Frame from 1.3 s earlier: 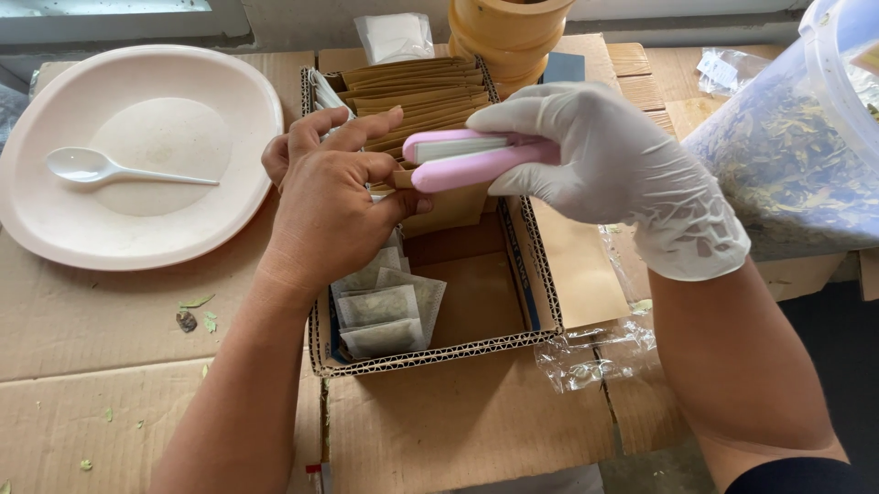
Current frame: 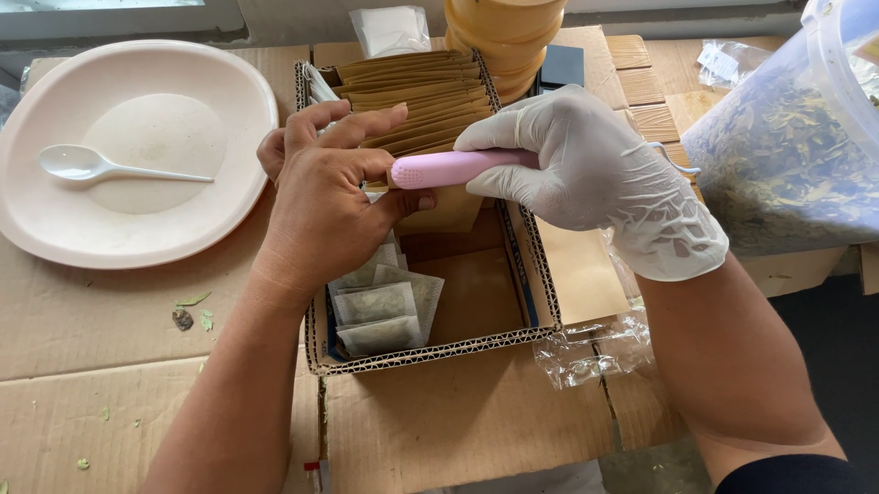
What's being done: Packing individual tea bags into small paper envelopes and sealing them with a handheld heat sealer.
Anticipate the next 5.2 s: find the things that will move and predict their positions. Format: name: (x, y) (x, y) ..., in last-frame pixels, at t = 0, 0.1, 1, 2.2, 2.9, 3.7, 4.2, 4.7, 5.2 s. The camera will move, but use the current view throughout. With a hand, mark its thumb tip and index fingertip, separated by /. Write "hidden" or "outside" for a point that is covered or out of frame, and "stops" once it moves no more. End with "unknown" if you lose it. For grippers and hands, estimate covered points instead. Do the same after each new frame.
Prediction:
left hand: (436, 198)/(427, 180) (436, 197)/(427, 179) (446, 207)/(406, 178) (432, 214)/(420, 182) (427, 211)/(421, 183) (428, 215)/(419, 188) (426, 214)/(413, 187) stops
right hand: (472, 186)/(466, 180) (471, 186)/(462, 179) (461, 189)/(471, 190) (478, 185)/(499, 183) (475, 188)/(479, 189) (473, 183)/(456, 174) (474, 182)/(459, 176) stops

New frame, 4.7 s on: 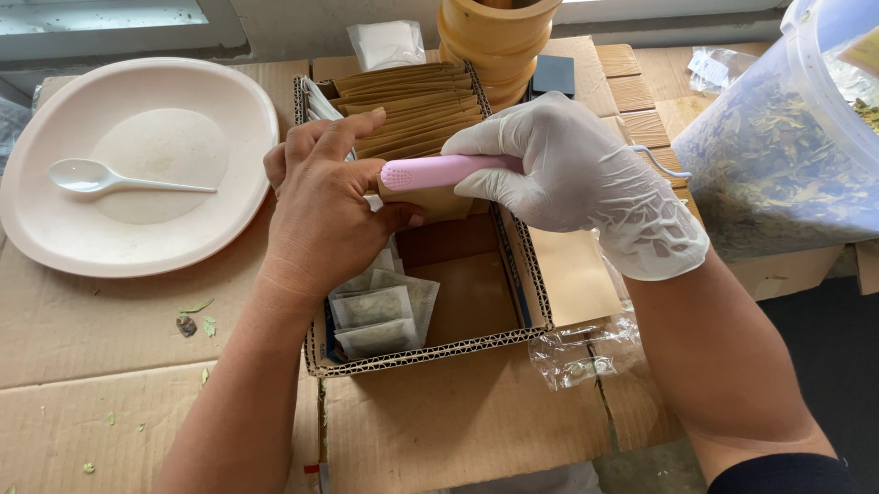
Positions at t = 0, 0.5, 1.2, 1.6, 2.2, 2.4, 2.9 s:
left hand: (422, 218)/(409, 191) (421, 218)/(403, 190) (432, 203)/(399, 204) stops
right hand: (463, 185)/(449, 180) (465, 184)/(455, 178) (475, 171)/(467, 171) (475, 175)/(477, 176) (470, 177)/(465, 174) (467, 181)/(468, 175) (459, 189)/(445, 146)

